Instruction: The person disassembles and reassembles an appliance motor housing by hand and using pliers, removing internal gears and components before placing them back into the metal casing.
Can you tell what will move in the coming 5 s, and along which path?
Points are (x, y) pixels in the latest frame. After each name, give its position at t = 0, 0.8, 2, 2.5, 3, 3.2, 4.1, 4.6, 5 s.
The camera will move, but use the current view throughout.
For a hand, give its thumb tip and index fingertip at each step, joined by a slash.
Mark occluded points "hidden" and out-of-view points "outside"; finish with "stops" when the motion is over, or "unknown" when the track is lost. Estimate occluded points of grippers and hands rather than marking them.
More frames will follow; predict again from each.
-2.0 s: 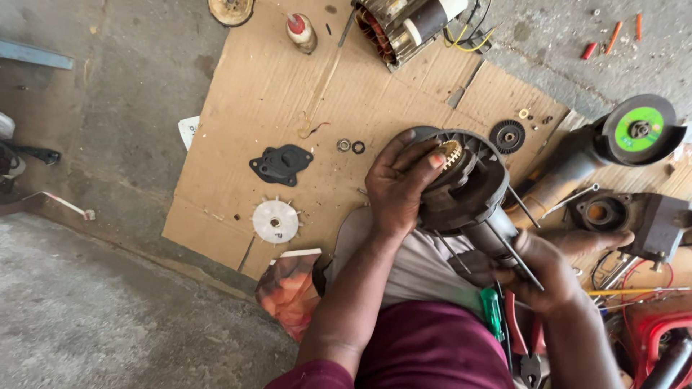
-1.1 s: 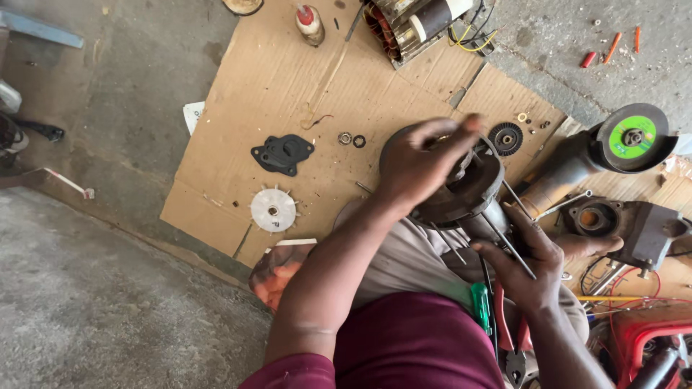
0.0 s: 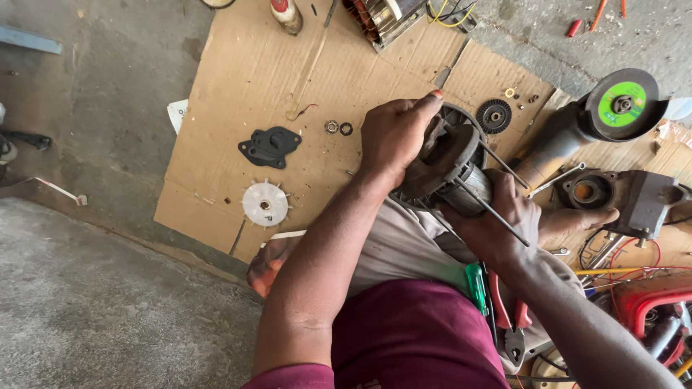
left hand: (440, 100)/(430, 128) (437, 114)/(444, 114) (450, 182)/(398, 124) (449, 183)/(381, 126) (444, 186)/(401, 128) (444, 185)/(409, 128) (456, 183)/(393, 123) (457, 187)/(382, 126) (455, 189)/(387, 124)
right hand: (443, 211)/(488, 177) (451, 217)/(484, 182) (481, 233)/(510, 198) (563, 236)/(513, 252) (530, 264)/(537, 251) (563, 248)/(521, 255) (559, 254)/(528, 263) (544, 256)/(534, 250) (563, 248)/(523, 263)

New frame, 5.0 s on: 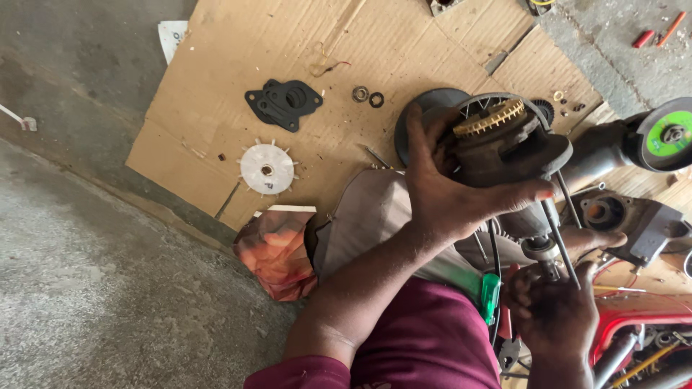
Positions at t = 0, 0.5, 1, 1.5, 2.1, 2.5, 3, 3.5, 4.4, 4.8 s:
motor housing assembly with brass gear: (510, 162) (511, 161) (509, 161) (509, 161) (507, 174) (499, 167) (493, 169) (499, 168) (488, 147) (499, 163)
red-handled pliers: (506, 337) (506, 337) (506, 337) (506, 337) (506, 337) (506, 337) (506, 337) (506, 337) (506, 337) (505, 315)
left hand: (532, 203)/(454, 106) (533, 205)/(458, 110) (527, 203)/(459, 111) (498, 193)/(487, 126) (528, 206)/(479, 112) (548, 171)/(464, 83) (528, 157)/(473, 96) (526, 153)/(489, 99) (494, 106)/(458, 66) (509, 113)/(494, 82)
right hand: (578, 265)/(538, 274) (559, 271)/(544, 269) (565, 269)/(543, 257) (581, 250)/(532, 249) (518, 247)/(538, 203) (489, 246)/(520, 201) (485, 241)/(510, 198) (489, 237)/(507, 194) (599, 326)/(598, 314) (498, 358)/(501, 348)

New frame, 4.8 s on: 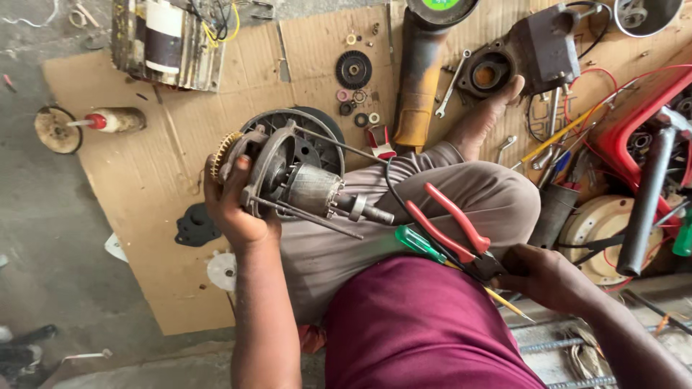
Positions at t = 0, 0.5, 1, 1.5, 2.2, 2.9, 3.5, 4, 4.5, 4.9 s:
motor housing assembly with brass gear: (288, 179) (280, 167) (294, 178) (283, 166) (286, 171) (299, 170) (305, 172) (302, 173) (297, 174) (297, 169)
red-handled pliers: (467, 244) (537, 218) (517, 203) (445, 166) (490, 248) (444, 258) stops
left hand: (238, 159)/(224, 142) (232, 149)/(222, 140) (238, 162)/(207, 158) (226, 160)/(208, 167) (231, 161)/(208, 170) (262, 179)/(206, 185) (263, 185)/(209, 180) (263, 183)/(205, 182) (260, 184)/(204, 182) (256, 183)/(200, 181)
right hand: (495, 283)/(504, 267) (495, 262)/(494, 248) (472, 205)/(469, 195) (426, 188)/(429, 173) (492, 279)/(476, 253) (418, 196)/(413, 182) (422, 169)/(425, 214) (426, 189)/(411, 181) (401, 212)/(401, 185) (421, 162)/(407, 201)

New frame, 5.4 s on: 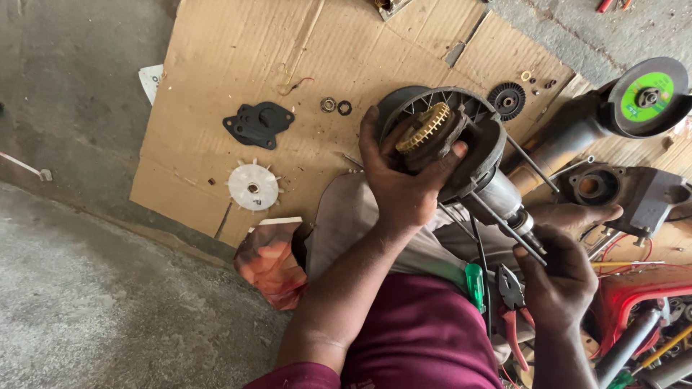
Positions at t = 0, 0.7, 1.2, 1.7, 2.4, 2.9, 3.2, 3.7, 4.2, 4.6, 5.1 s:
motor housing assembly with brass gear: (465, 160) (470, 165) (474, 166) (477, 171) (480, 171) (469, 166) (465, 167) (463, 162) (463, 163) (461, 164) (467, 167)
left hand: (455, 151)/(380, 107) (463, 158)/(385, 110) (461, 158)/(384, 110) (461, 166)/(383, 113) (466, 172)/(396, 116) (454, 160)/(381, 107) (455, 158)/(382, 107) (455, 157)/(384, 103) (455, 157)/(383, 105) (453, 157)/(384, 104) (460, 163)/(389, 110)
right hand: (525, 251)/(542, 235) (549, 227)/(529, 264) (555, 252)/(543, 239) (541, 252)/(536, 242) (552, 238)/(534, 259) (543, 247)/(529, 244) (555, 250)/(532, 237) (520, 249)/(530, 233) (538, 234)/(516, 240) (501, 251)/(535, 202) (527, 209)/(502, 194)

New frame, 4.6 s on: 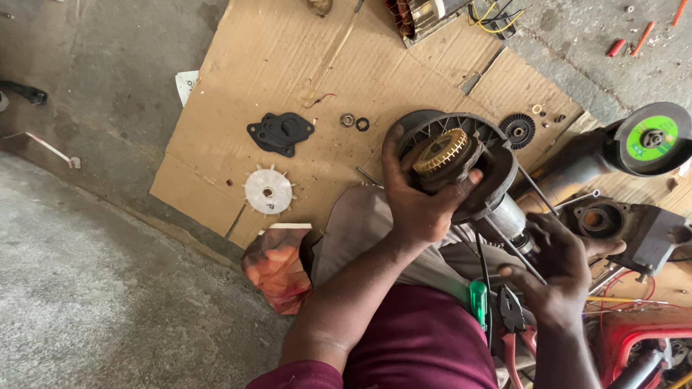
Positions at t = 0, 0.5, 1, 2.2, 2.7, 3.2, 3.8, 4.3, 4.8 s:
left hand: (470, 177)/(406, 123) (476, 183)/(410, 128) (474, 188)/(409, 131) (472, 185)/(408, 127) (466, 187)/(428, 128) (476, 124)/(478, 125) (474, 124)/(466, 147) (457, 115)/(447, 101) (465, 183)/(411, 125)
right hand: (509, 270)/(545, 224) (536, 231)/(511, 214) (517, 246)/(524, 214) (507, 252)/(528, 216) (500, 260)/(530, 210) (463, 242)/(493, 195) (480, 252)/(483, 225) (533, 220)/(486, 215) (477, 245)/(517, 212)

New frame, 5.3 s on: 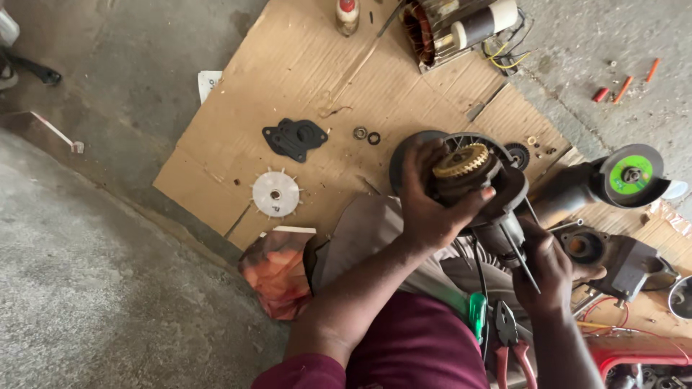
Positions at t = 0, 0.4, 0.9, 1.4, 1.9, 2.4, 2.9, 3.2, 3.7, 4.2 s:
motor housing assembly with brass gear: (487, 197) (488, 197) (489, 195) (490, 198) (501, 203) (491, 193) (482, 189) stops
left hand: (484, 196)/(423, 140) (484, 197)/(421, 141) (485, 200)/(420, 142) (483, 202)/(424, 143) (484, 204)/(418, 141) (482, 197)/(422, 134) (463, 187)/(419, 130) stops
right hand: (542, 237)/(511, 226) (510, 247)/(511, 225) (512, 264)/(516, 225) (507, 265)/(513, 239) (565, 259)/(535, 246) (536, 241)/(508, 233) (558, 265)/(543, 252) (552, 251)/(568, 231) (537, 198)/(541, 187) (497, 186)/(498, 180)

